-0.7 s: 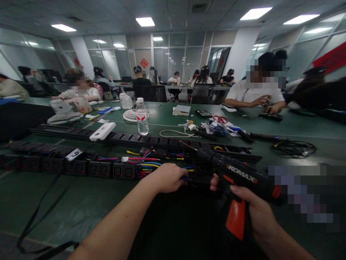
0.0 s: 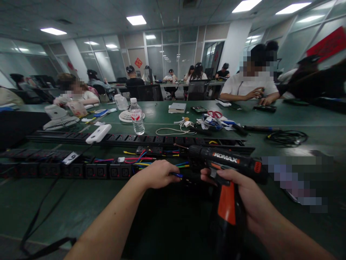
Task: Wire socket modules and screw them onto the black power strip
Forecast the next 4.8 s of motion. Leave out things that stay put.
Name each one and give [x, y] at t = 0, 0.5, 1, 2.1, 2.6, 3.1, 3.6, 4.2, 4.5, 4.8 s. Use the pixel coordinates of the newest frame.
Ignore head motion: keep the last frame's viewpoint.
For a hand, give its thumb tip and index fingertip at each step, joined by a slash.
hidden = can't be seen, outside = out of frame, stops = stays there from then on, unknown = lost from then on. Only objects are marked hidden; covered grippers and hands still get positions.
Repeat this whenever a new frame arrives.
black and orange Komax cordless drill: [227, 166] [223, 163] [231, 172] [222, 167] [220, 167] [221, 167] [223, 166] [221, 166] [219, 163] [219, 163]
black socket module with blue and yellow wires: [195, 182] [194, 180] [194, 178] [192, 176] [191, 179] [191, 178] stops
left hand: [178, 180]/[176, 179] [177, 180]/[180, 174] [177, 179]/[179, 176] [179, 178]/[179, 179] [179, 176]/[178, 176] [178, 174]/[177, 172] [179, 174]/[180, 171] [178, 175]/[183, 168] [179, 173]/[188, 165] [179, 173]/[189, 165]

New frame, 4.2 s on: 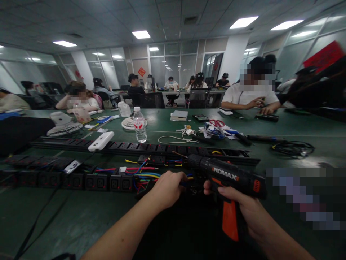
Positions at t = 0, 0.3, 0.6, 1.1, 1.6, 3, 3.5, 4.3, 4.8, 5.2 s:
black and orange Komax cordless drill: [227, 181] [225, 177] [224, 177] [219, 172] [218, 171] [228, 173] [244, 178] [246, 176] [243, 177] [242, 178]
black socket module with blue and yellow wires: [195, 188] [194, 189] [194, 189] [192, 190] [194, 193] [198, 188] [205, 203] stops
small black module assembly with thin colored wires: [158, 160] [158, 160] [158, 160] [158, 160] [158, 160] hidden hidden [171, 162] stops
left hand: [182, 187]/[186, 180] [182, 186]/[192, 177] [182, 186]/[192, 177] [185, 195]/[187, 187] [178, 193]/[179, 192] [182, 186]/[180, 189] [179, 178]/[179, 170] [177, 162]/[173, 158] [176, 163]/[175, 158] [175, 163]/[175, 165]
right hand: [218, 186]/[210, 181] [217, 184]/[210, 181] [216, 182]/[209, 180] [211, 178]/[206, 176] [209, 177]/[205, 174] [220, 178]/[214, 175] [234, 180]/[224, 176] stops

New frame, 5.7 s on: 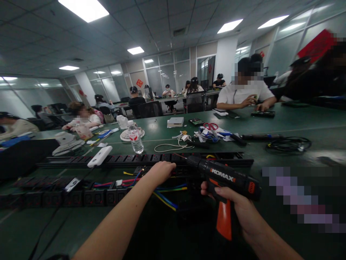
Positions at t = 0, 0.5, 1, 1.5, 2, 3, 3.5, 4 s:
small black module assembly with thin colored wires: [165, 172] [166, 171] [165, 172] [165, 172] [165, 171] [167, 148] [166, 144] [167, 147]
left hand: [169, 171]/[173, 172] [171, 173]/[175, 171] [172, 174]/[178, 169] [169, 165]/[176, 165] [163, 175]/[164, 167] [155, 153]/[157, 144] [154, 149]/[154, 142] [158, 149]/[155, 145]

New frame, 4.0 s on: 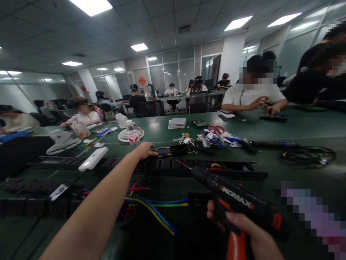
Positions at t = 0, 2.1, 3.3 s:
black and orange Komax cordless drill: [237, 204] [233, 207] [241, 210]
black socket module with blue and yellow wires: [195, 240] [192, 218] [197, 231]
left hand: [157, 153]/[154, 149] [176, 216]/[173, 206] [174, 222]/[176, 218]
right hand: [226, 208]/[215, 201] [224, 212]/[215, 206] [230, 214]/[219, 209]

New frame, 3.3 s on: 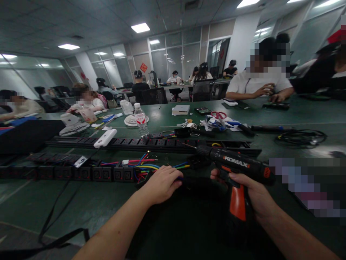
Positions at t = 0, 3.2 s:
left hand: [180, 182]/[182, 179] [255, 238]/[227, 205]
right hand: [227, 172]/[219, 171] [224, 180]/[211, 178]

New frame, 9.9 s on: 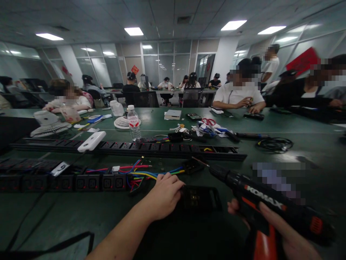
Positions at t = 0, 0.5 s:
black and orange Komax cordless drill: [264, 205] [248, 189]
black socket module with blue and yellow wires: [199, 199] [199, 191]
right hand: [255, 205]/[239, 203] [237, 185]/[230, 183]

